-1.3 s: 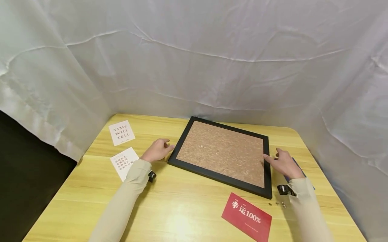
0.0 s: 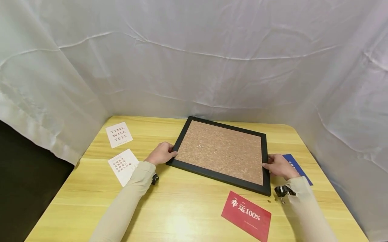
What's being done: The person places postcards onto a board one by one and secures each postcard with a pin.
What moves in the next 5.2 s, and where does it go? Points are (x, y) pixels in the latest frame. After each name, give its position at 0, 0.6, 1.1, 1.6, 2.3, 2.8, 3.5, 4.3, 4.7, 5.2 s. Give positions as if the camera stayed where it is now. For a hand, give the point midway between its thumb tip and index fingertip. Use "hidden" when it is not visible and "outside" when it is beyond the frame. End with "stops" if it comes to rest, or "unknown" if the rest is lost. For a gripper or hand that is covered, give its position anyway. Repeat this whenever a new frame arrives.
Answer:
left hand: (179, 154) (177, 155) (174, 155) (175, 156) (174, 156) (174, 156) (174, 156) (175, 156) (175, 144) (178, 126)

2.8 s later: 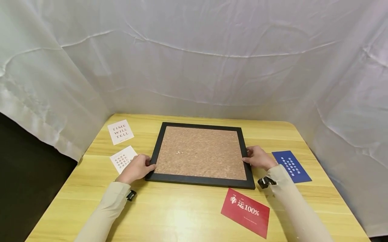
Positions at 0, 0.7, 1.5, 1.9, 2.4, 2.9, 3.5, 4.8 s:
left hand: (154, 167) (154, 168) (155, 166) (154, 154) (154, 134) (160, 135) (163, 141) (162, 140)
right hand: (243, 156) (243, 156) (244, 154) (246, 153) (246, 154) (246, 154) (246, 154) (293, 152)

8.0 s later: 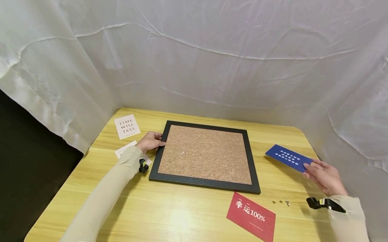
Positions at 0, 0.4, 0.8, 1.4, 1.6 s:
blue postcard with white text: (290, 159) (283, 153) (274, 148) (258, 141) (251, 139)
right hand: (306, 161) (303, 156) (293, 150) (277, 142) (269, 139)

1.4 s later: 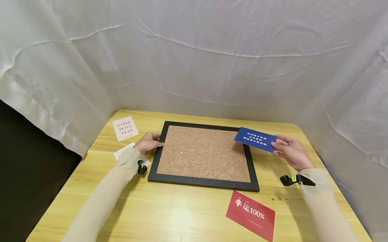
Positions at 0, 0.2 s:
right hand: (275, 139) (267, 136)

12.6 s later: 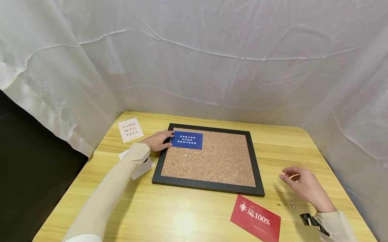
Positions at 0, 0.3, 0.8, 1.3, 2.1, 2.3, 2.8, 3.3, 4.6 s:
small metal thumbtack: (286, 204) (286, 204) (286, 204) (286, 203) (285, 202) (286, 202) (284, 196) (282, 190) (275, 182)
right hand: (282, 174) (284, 181) (283, 189) (280, 193) (285, 199) (285, 198) (285, 189) (283, 191) (278, 176)

